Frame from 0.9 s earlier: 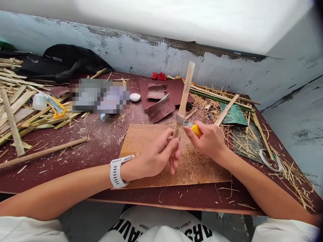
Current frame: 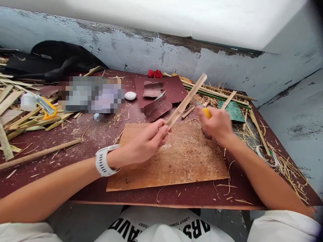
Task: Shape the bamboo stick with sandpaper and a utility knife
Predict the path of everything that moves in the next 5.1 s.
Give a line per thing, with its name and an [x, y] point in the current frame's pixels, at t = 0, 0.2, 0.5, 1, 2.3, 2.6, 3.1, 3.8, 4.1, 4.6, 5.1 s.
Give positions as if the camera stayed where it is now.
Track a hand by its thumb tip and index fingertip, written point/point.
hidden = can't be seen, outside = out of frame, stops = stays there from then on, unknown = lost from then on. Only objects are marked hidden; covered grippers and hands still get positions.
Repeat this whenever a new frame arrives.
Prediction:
flat bamboo stick: [184, 105] [185, 95] [194, 105] [189, 103] [198, 105] [192, 106] [189, 93] [187, 105] [189, 105] [191, 99] [190, 106]
yellow utility knife: [206, 112] [217, 112] [197, 129] [197, 121] [197, 128] [195, 124] [210, 113] [196, 123] [197, 120] [207, 118] [195, 123]
left hand: [169, 127]/[169, 134] [166, 125]/[166, 132] [168, 126]/[169, 135] [166, 121]/[167, 128] [169, 125]/[170, 133] [167, 123]/[168, 132] [165, 123]/[165, 130] [170, 127]/[171, 135] [167, 124]/[168, 128] [164, 121]/[164, 128] [168, 123]/[169, 131]
right hand: [201, 109]/[211, 120] [208, 109]/[219, 121] [185, 130]/[200, 135] [187, 123]/[201, 126] [186, 130]/[201, 135] [189, 124]/[203, 129] [205, 112]/[212, 126] [185, 125]/[201, 129] [185, 123]/[200, 126] [199, 116]/[211, 125] [184, 125]/[199, 129]

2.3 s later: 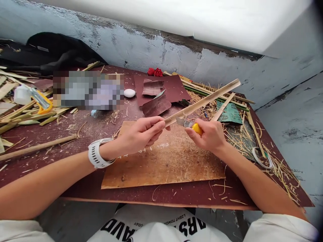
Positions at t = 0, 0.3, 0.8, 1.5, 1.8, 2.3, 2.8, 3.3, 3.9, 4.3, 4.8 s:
flat bamboo stick: [198, 105] [191, 106] [189, 92] [187, 104] [188, 104] [191, 98] [189, 106] [188, 101] [170, 118] [170, 126] [180, 118]
yellow utility knife: [195, 128] [194, 124] [209, 113] [194, 122] [195, 120] [206, 119] [193, 123] [205, 113] [205, 118] [196, 131] [202, 125]
left hand: [168, 123]/[169, 132] [166, 121]/[167, 131] [164, 121]/[163, 128] [168, 126]/[170, 133] [166, 122]/[167, 127] [162, 119]/[162, 127] [167, 122]/[168, 129] [163, 115]/[164, 123] [160, 111]/[155, 115] [174, 129]/[174, 126] [170, 129]/[171, 131]
right hand: [184, 130]/[199, 135] [188, 123]/[202, 129] [204, 112]/[210, 126] [183, 124]/[199, 129] [184, 122]/[199, 126] [198, 116]/[210, 126] [183, 125]/[198, 129] [196, 113]/[207, 120] [190, 124]/[193, 127] [179, 140]/[180, 142] [196, 128]/[198, 138]

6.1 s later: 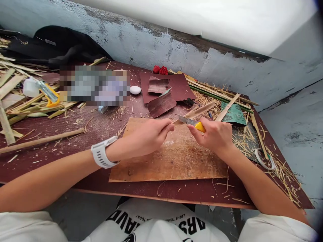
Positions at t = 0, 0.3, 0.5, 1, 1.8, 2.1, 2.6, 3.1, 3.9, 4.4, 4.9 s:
flat bamboo stick: [187, 116] [185, 116] [185, 114] [185, 112] [189, 119] [186, 116] [187, 120] [186, 119] [185, 116] [186, 117] [187, 133]
yellow utility knife: [198, 126] [197, 122] [197, 122] [198, 122] [195, 127] [197, 124] [194, 129] [196, 127] [198, 123] [199, 124] [205, 122]
left hand: [174, 126]/[171, 135] [171, 124]/[168, 131] [167, 122]/[165, 126] [159, 122]/[161, 124] [168, 128]/[166, 133] [160, 123]/[164, 121] [168, 128]/[165, 133] [171, 127]/[167, 135] [169, 123]/[167, 128] [172, 130]/[168, 135] unknown
right hand: [187, 126]/[202, 130] [188, 124]/[203, 127] [187, 123]/[203, 126] [187, 123]/[201, 128] [185, 128]/[200, 132] [187, 125]/[202, 129] [184, 129]/[197, 134] [186, 128]/[200, 131] [189, 126]/[204, 126] [189, 126]/[201, 129] [190, 124]/[200, 132]

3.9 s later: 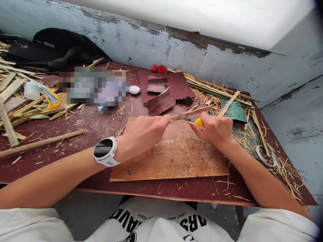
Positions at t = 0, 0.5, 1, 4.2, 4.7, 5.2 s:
flat bamboo stick: [185, 115] [185, 115] [187, 131] stops
yellow utility knife: [198, 121] [199, 122] [204, 120] [202, 124] stops
black smartphone: [80, 89] [80, 89] [80, 89] [80, 89] [85, 81] [85, 71]
left hand: [168, 122]/[167, 127] [171, 129]/[168, 134] unknown
right hand: [189, 124]/[204, 124] [189, 124]/[201, 127] [190, 123]/[200, 131] [188, 125]/[200, 134] stops

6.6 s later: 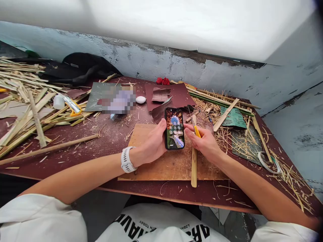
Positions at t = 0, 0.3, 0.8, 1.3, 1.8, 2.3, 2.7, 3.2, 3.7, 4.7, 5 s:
flat bamboo stick: [194, 152] [194, 152] [194, 152] [194, 152] [194, 152] [194, 152] [194, 152] [194, 152] [198, 152] [186, 139] [196, 109]
yellow utility knife: [196, 130] [199, 129] [199, 128] [199, 130] [196, 130] [200, 128] [205, 121] [194, 131] [194, 131] [208, 126] [210, 125]
black smartphone: [175, 128] [173, 131] [173, 131] [172, 130] [174, 131] [172, 129] [160, 118] [82, 85] [96, 98] [94, 103] [94, 103]
left hand: [167, 119]/[178, 119] [165, 119]/[185, 126] [165, 118]/[187, 126] [165, 118]/[186, 127] [167, 119]/[187, 125] [164, 117]/[184, 125] [145, 99]/[172, 109] [72, 65]/[87, 77] [109, 101]/[93, 95] [191, 137]/[189, 138] [178, 126]/[180, 128]
right hand: [185, 129]/[181, 127] [186, 127]/[181, 129] [187, 126]/[180, 128] [184, 130]/[182, 129] [179, 135]/[183, 129] [185, 129]/[184, 129] [193, 123]/[196, 127] [192, 135]/[194, 122] [192, 135]/[193, 121] [193, 125]/[198, 114] [201, 126]/[204, 127]

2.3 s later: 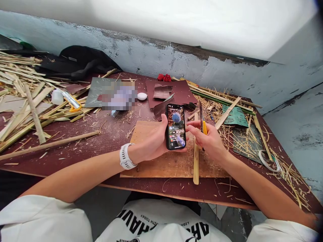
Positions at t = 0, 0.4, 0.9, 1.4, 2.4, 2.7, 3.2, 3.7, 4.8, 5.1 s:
flat bamboo stick: [196, 149] [196, 149] [196, 150] [200, 150] [190, 137] [201, 107] [200, 118] [198, 118] [185, 117] [178, 112]
yellow utility knife: [203, 126] [208, 119] [196, 129] [196, 129] [211, 124] [213, 123] [205, 129] [203, 130] [246, 109] [213, 123]
black smartphone: [176, 126] [164, 115] [82, 80] [97, 94] [95, 99] stops
left hand: [166, 114]/[187, 122] [149, 95]/[175, 106] [72, 58]/[87, 71] [110, 97]/[93, 91] [195, 135]/[192, 136] [181, 124]/[183, 125] [185, 132]/[186, 136] [184, 133]/[184, 137] [170, 126]/[169, 132] unknown
right hand: [189, 127]/[187, 127] [196, 121]/[199, 125] [194, 133]/[196, 120] [194, 133]/[195, 119] [197, 123]/[201, 112] [205, 124]/[207, 125] [194, 130]/[207, 134] [193, 131]/[206, 135] [228, 107]/[240, 115] [203, 122]/[206, 117]

